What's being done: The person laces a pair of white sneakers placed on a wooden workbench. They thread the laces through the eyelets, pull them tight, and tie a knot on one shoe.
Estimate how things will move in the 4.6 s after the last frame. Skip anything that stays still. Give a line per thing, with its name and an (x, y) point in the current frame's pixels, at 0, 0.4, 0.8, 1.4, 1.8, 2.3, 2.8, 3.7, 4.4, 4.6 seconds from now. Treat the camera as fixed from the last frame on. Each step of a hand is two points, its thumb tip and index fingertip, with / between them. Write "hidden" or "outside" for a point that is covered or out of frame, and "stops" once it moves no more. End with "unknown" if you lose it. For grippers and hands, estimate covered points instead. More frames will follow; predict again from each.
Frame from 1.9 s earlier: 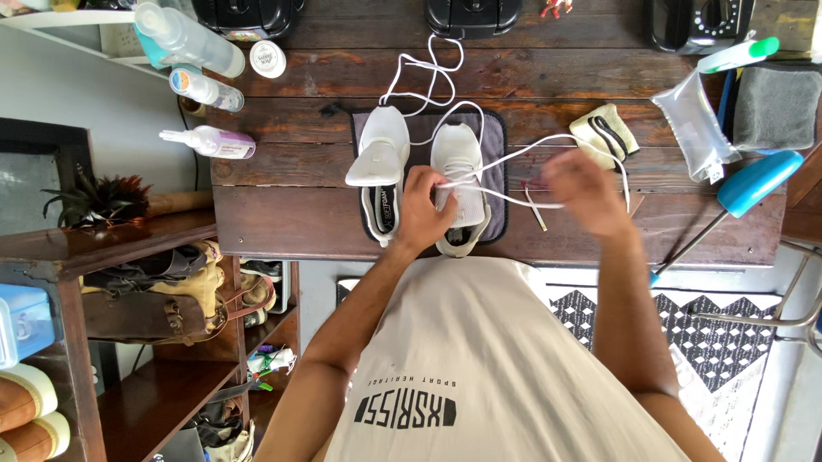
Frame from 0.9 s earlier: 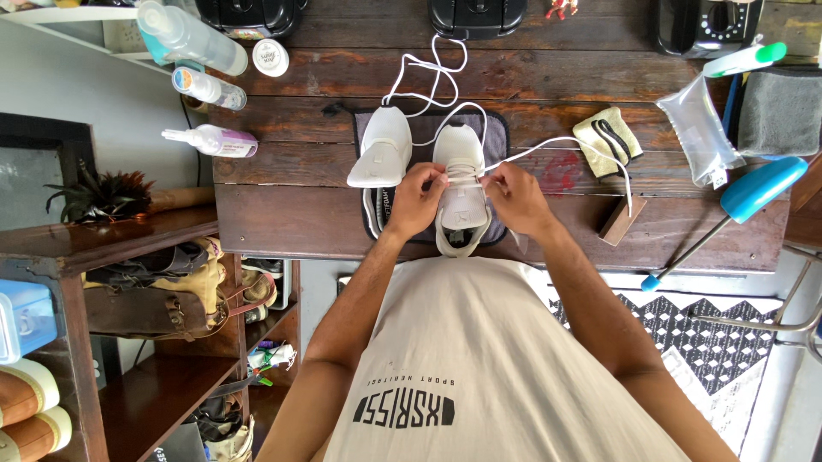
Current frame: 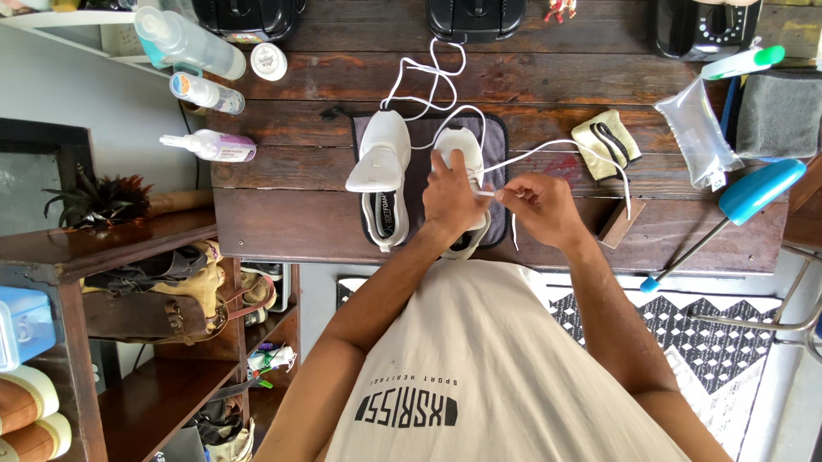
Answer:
white shoelace: (498, 182) (506, 187) (489, 179) (471, 175) (469, 178) (474, 187) (483, 197) (470, 179) (474, 168) (474, 167)
left hand: (490, 195)/(458, 159) (474, 187)/(451, 162) (467, 225)/(456, 227) (456, 186)/(457, 158) (460, 183)/(458, 163) (463, 187)/(465, 168) (456, 156)/(476, 133) (425, 156)/(445, 146) (472, 200)/(467, 194) (472, 198)/(470, 190)
right hand: (499, 194)/(504, 196) (530, 191)/(530, 198) (482, 184)/(487, 194) (466, 182)/(472, 177) (470, 179)/(473, 178) (481, 193)/(490, 198) (514, 212)/(513, 214) (515, 183)/(512, 179) (487, 181)/(493, 178) (489, 179)/(493, 178)

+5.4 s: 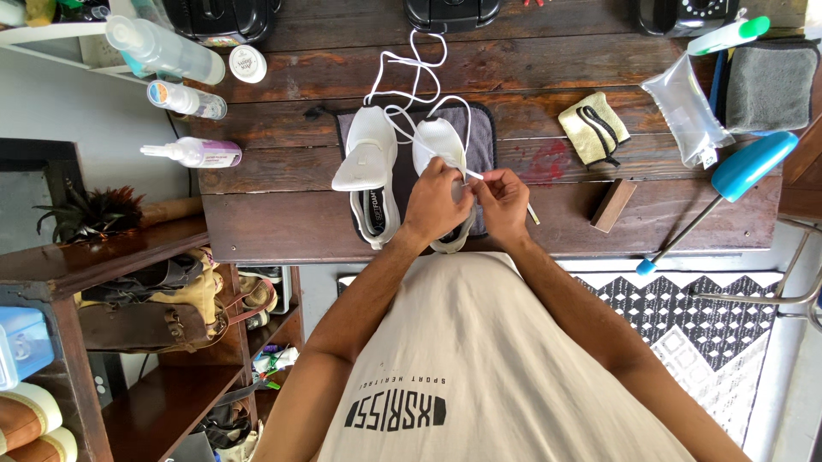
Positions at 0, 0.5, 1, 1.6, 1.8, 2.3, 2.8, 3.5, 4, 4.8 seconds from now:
white shoelace: (470, 173) (469, 166) (466, 165) (449, 164) (450, 167) (450, 189) (452, 184) (452, 180) (427, 191) (436, 185)
left hand: (464, 191)/(459, 182) (463, 190)/(458, 180) (460, 183)/(458, 183) (448, 190)/(449, 193) (444, 205)/(445, 209) (383, 244)/(395, 240) (418, 181)/(425, 169) (439, 190)/(437, 188) (371, 217)/(370, 211) (441, 191)/(433, 191)
right hand: (473, 178)/(480, 176) (475, 172)/(481, 172) (470, 174)/(476, 171) (456, 189)/(460, 180) (461, 188)/(465, 179) (471, 187)/(475, 182) (474, 182)/(482, 198) (453, 200)/(449, 175) (454, 202)/(449, 177) (420, 156)/(441, 110)

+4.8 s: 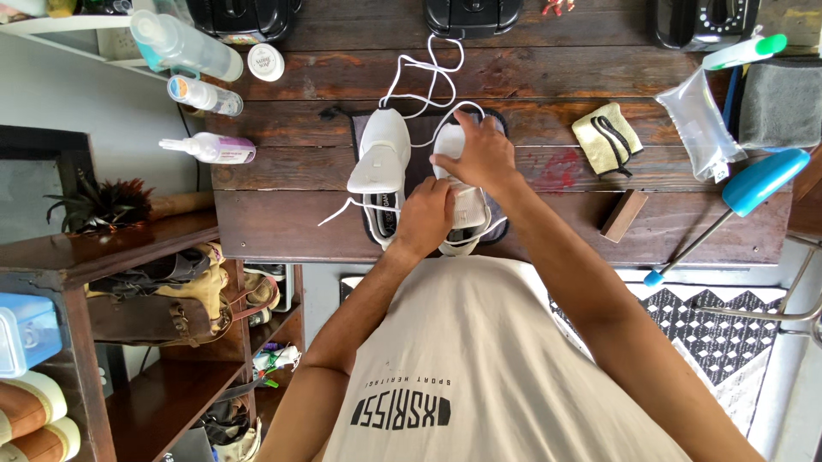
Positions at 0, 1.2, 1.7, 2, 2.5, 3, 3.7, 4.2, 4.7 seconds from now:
white shoelace: (450, 187) (481, 184) (469, 178) (479, 188) (480, 188) (467, 171) (463, 174) (461, 176) (457, 181)
left hand: (454, 193)/(446, 193) (438, 175)/(443, 188) (464, 182)/(459, 191) (442, 209)/(431, 215) (437, 135)/(450, 162) (452, 130)/(460, 114) (453, 196)/(452, 193) (454, 191)/(453, 191) (415, 189)/(418, 186)
right hand: (434, 158)/(457, 113) (537, 165)/(536, 176) (477, 184)/(476, 186) (516, 169)/(510, 168) (518, 180)/(516, 182) (489, 191)/(487, 191) (476, 192)/(471, 190) (469, 190)/(467, 187) (483, 177)/(480, 167)

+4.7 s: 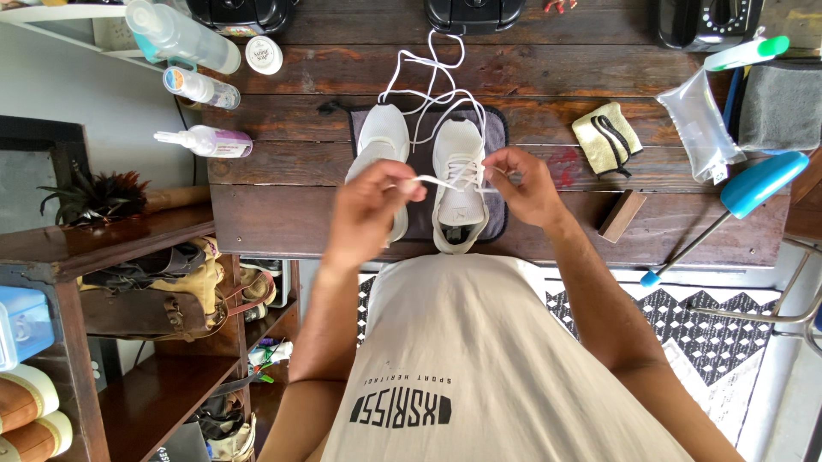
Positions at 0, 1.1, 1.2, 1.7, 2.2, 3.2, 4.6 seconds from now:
white shoelace: (456, 178) (434, 191) (444, 185) (463, 176) (464, 183) (447, 176) (522, 187)
left hand: (414, 185)/(416, 183) (410, 213)/(402, 165) (442, 217)/(434, 158) (441, 195)/(446, 182) (430, 188)/(432, 179) (428, 190)/(427, 186) (437, 204)/(427, 178)
right hand: (483, 175)/(479, 165) (444, 198)/(454, 210) (441, 202)/(451, 211) (485, 164)/(489, 183) (500, 176)/(506, 199) (442, 196)/(446, 196) (680, 172)/(678, 170)

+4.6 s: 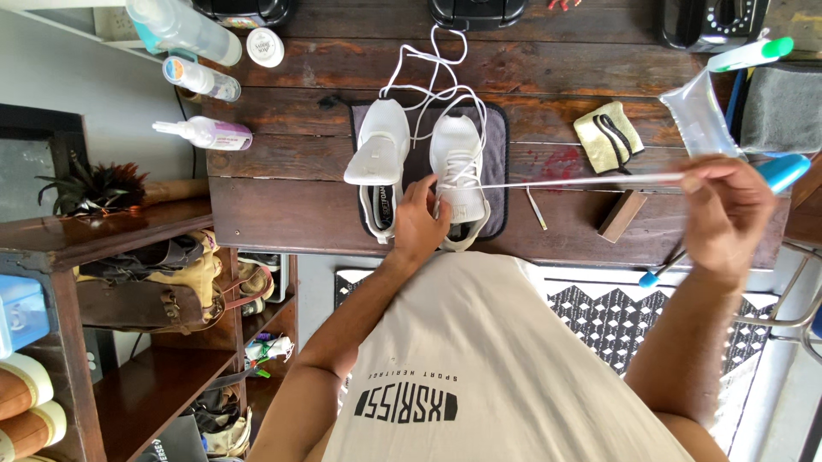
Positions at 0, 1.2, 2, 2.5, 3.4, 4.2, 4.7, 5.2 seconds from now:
white shoelace: (527, 184) (444, 174) (454, 168) (452, 170) (455, 177) (463, 178) (466, 183) (475, 188)
left hand: (440, 199)/(431, 173) (427, 179)/(423, 182) (441, 181)/(442, 178) (431, 175)/(433, 167) (429, 181)/(436, 189) (443, 197)/(439, 192) (450, 192)/(441, 173) (450, 193)/(441, 175)
right hand: (687, 170)/(686, 169) (433, 213)/(443, 176) (444, 183)/(444, 174) (446, 181)/(446, 174) (458, 191)/(473, 191) (484, 182)/(492, 188) (490, 181)/(491, 194) (523, 182)/(518, 196)

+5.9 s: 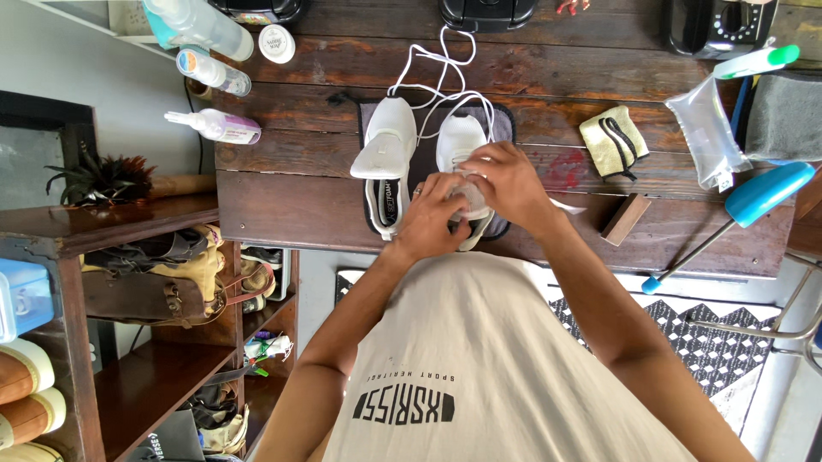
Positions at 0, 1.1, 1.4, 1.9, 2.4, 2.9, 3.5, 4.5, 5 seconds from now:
white sneaker: (465, 182) (475, 196) (475, 196) (475, 196) (468, 182) (469, 183) (467, 183) (475, 178) (473, 176)
white shoelace: (462, 171) (497, 200) (516, 193) (488, 178) (454, 171) (456, 170) (458, 170) (492, 175) (519, 179)
left hand: (463, 212)/(459, 205) (479, 181)/(498, 166) (510, 201)/(542, 175) (463, 190)/(472, 187) (462, 192)/(463, 189) (459, 184)/(458, 183) (464, 182)/(461, 178) (457, 168)/(475, 146) (445, 173)/(471, 159)
right hand: (471, 175)/(465, 170) (535, 216)/(539, 232) (548, 192)/(542, 183) (525, 200)/(529, 197) (480, 191)/(479, 183) (478, 190)/(478, 183) (474, 187)/(476, 180) (537, 172)/(536, 174) (683, 167)/(681, 168)

